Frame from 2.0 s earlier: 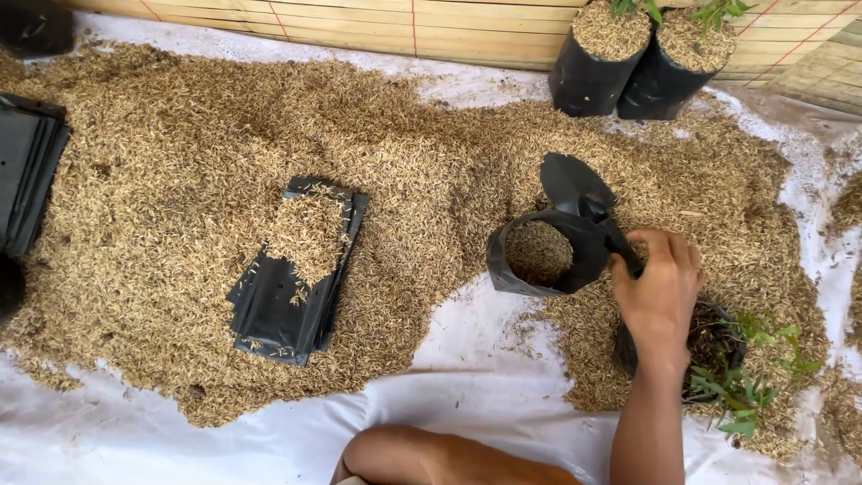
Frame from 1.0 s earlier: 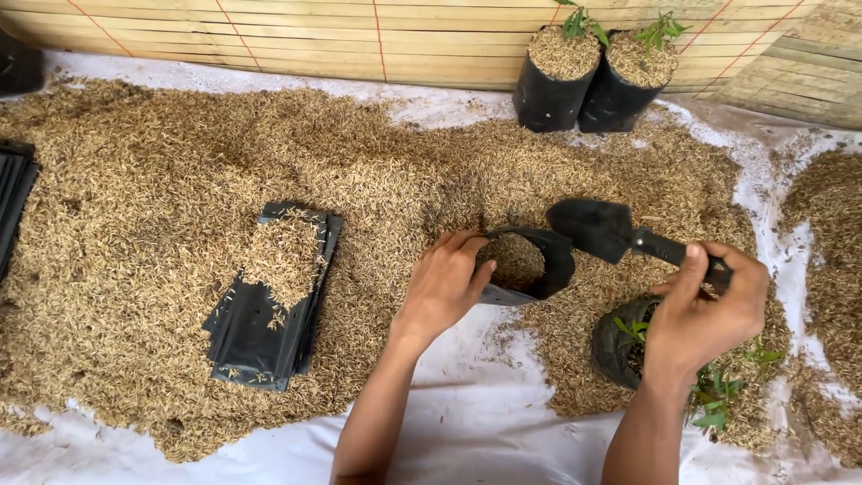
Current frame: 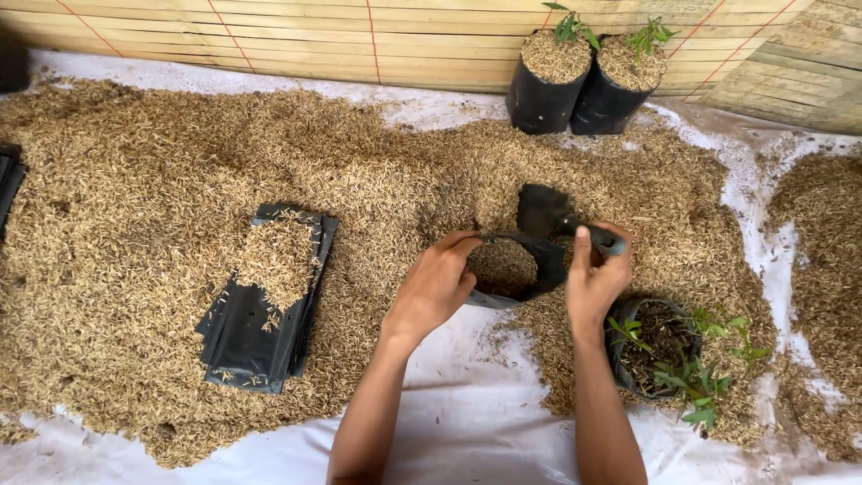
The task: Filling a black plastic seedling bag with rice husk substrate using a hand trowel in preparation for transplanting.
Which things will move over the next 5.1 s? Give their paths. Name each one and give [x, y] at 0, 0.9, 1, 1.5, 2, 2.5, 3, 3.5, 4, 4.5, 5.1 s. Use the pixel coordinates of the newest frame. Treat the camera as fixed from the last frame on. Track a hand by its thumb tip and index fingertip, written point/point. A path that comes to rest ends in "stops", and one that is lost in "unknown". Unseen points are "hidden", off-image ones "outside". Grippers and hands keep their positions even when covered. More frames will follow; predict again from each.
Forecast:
black hand trowel: [566, 222] [573, 224] [580, 227] [589, 250] [656, 227] [590, 227] [596, 226] [613, 253] [559, 279] [551, 262] [553, 258]
left hand: [459, 279]/[476, 244] [475, 268]/[489, 243] [476, 267]/[488, 239] [472, 264]/[476, 227] [478, 266]/[480, 229] [484, 269]/[484, 232] [479, 271]/[485, 240] [472, 259]/[479, 235] stops
right hand: [586, 229]/[593, 225] [615, 227]/[650, 227] [633, 229]/[666, 230] [637, 245]/[690, 256] [677, 243]/[694, 241] [618, 236]/[643, 234] [637, 237]/[670, 240] [663, 245]/[717, 259] [577, 275]/[639, 264] [575, 271]/[617, 273] [572, 269]/[610, 275]

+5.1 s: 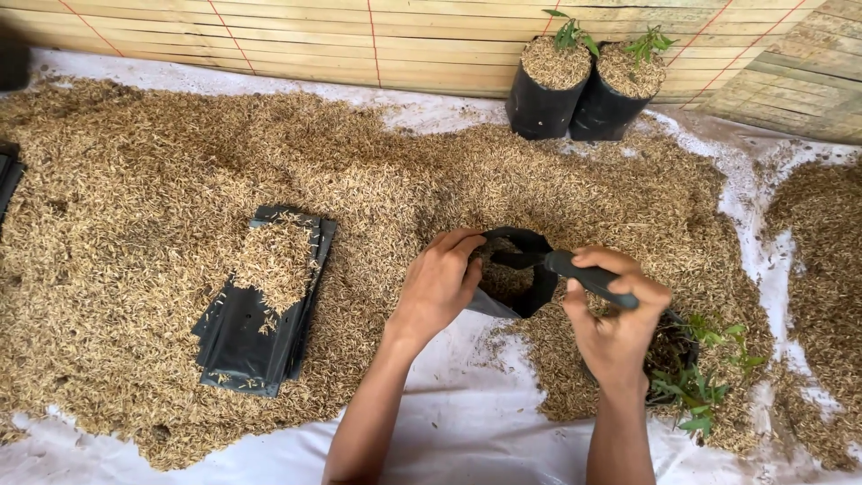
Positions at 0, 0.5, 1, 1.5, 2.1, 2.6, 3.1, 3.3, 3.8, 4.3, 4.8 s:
black hand trowel: [554, 261] [535, 264] [558, 285] [578, 274] [557, 253] [548, 257] [537, 267] [531, 273] [550, 283] [560, 263] [580, 278]
right hand: [573, 273]/[611, 279] [554, 274]/[589, 278] [573, 281]/[618, 281] [603, 264]/[643, 281] [573, 260]/[594, 261] [565, 272]/[600, 278] [562, 280]/[593, 281] [552, 291]/[594, 287] [570, 297]/[613, 289] [585, 270]/[618, 270] [612, 276]/[653, 283]

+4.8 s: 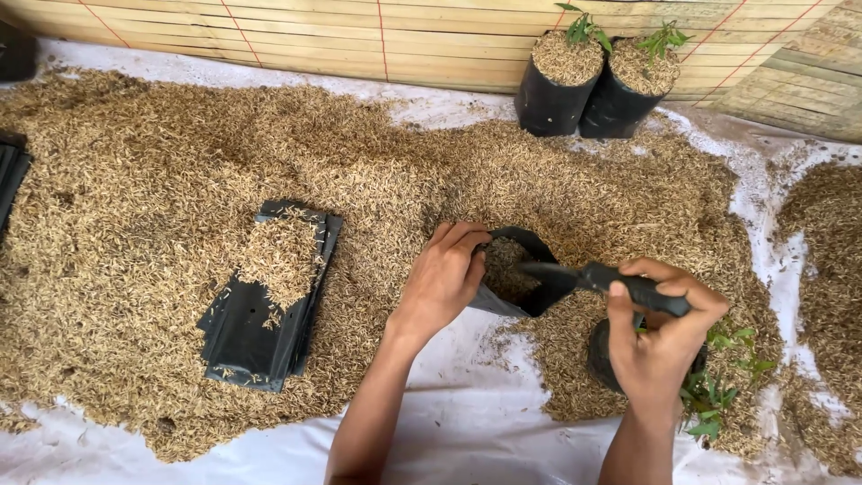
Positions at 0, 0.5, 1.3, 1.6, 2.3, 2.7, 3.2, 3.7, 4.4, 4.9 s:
black hand trowel: [589, 278] [576, 260] [564, 304] [602, 288] [640, 151] [621, 158] [601, 129] [541, 125] [621, 144] [585, 154]
right hand: [621, 277]/[664, 284] [602, 259]/[640, 264] [591, 328]/[604, 325] [644, 310]/[662, 303] [657, 159]/[661, 158] [645, 171]/[645, 166] [626, 139]/[628, 118] [565, 142]/[569, 122] [665, 146]/[646, 129] [606, 162]/[602, 158]

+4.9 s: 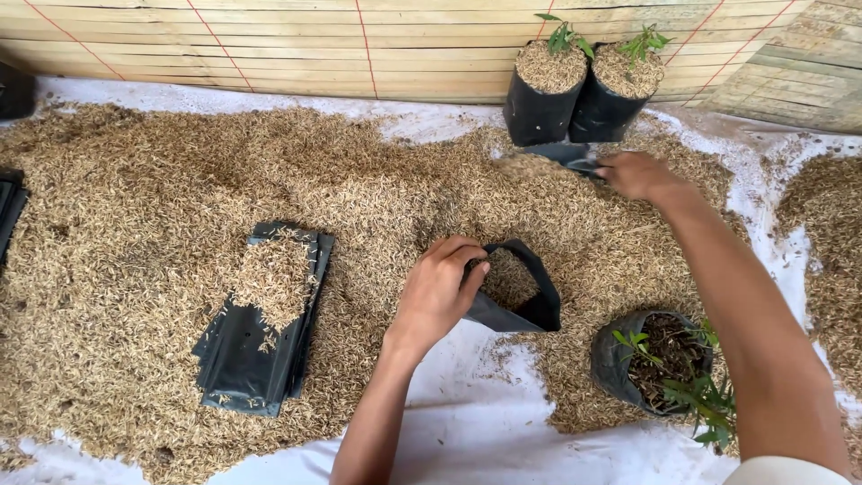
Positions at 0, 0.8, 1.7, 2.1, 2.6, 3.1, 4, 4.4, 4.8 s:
black hand trowel: [576, 163] [573, 165] [522, 130] [488, 158] [576, 166] [583, 149] [551, 148] [517, 166] [554, 172]
right hand: [597, 170]/[594, 167] [599, 160]/[598, 154] [555, 153]/[556, 129] [503, 161]/[501, 156] [607, 171]/[604, 164] [617, 160]/[607, 127] [581, 158]/[582, 141] [540, 177]/[533, 169] [577, 176]/[576, 174]

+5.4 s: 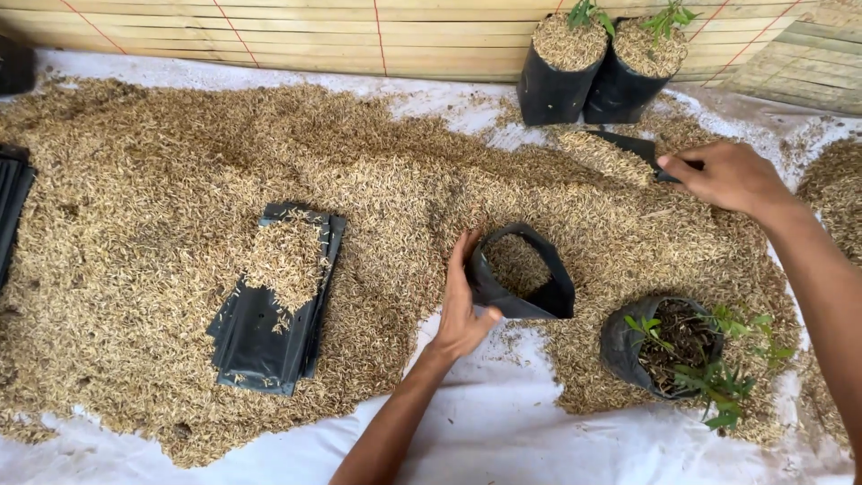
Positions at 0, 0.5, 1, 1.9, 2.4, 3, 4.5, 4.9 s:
black hand trowel: [641, 159] [641, 238] [562, 265] [652, 192] [619, 193] [642, 214] [576, 272] [549, 254]
left hand: [496, 314]/[466, 233] [522, 309]/[464, 240] stops
right hand: [662, 162]/[670, 169] [675, 239]/[679, 228] [584, 261]/[602, 235] [683, 191]/[685, 198] [633, 195]/[643, 189] [664, 214]/[675, 201] [636, 281]/[615, 246] [553, 256]/[584, 244]

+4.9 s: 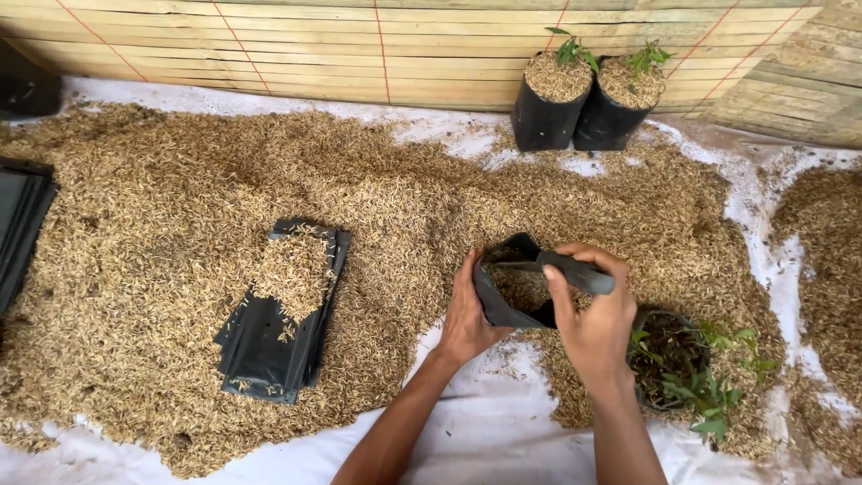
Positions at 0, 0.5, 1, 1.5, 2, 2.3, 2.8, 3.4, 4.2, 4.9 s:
black hand trowel: [545, 264] [556, 262] [548, 270] [559, 292] [562, 304] [569, 298] [587, 302] [572, 276] [548, 268] [538, 282]
right hand: [549, 265]/[577, 254] [558, 270]/[586, 261] [568, 278]/[589, 264] [576, 301]/[618, 289] [578, 310]/[618, 299] [581, 296]/[618, 292] [600, 283]/[632, 294] [577, 270]/[605, 270] [557, 281]/[576, 267] [551, 290]/[568, 276]

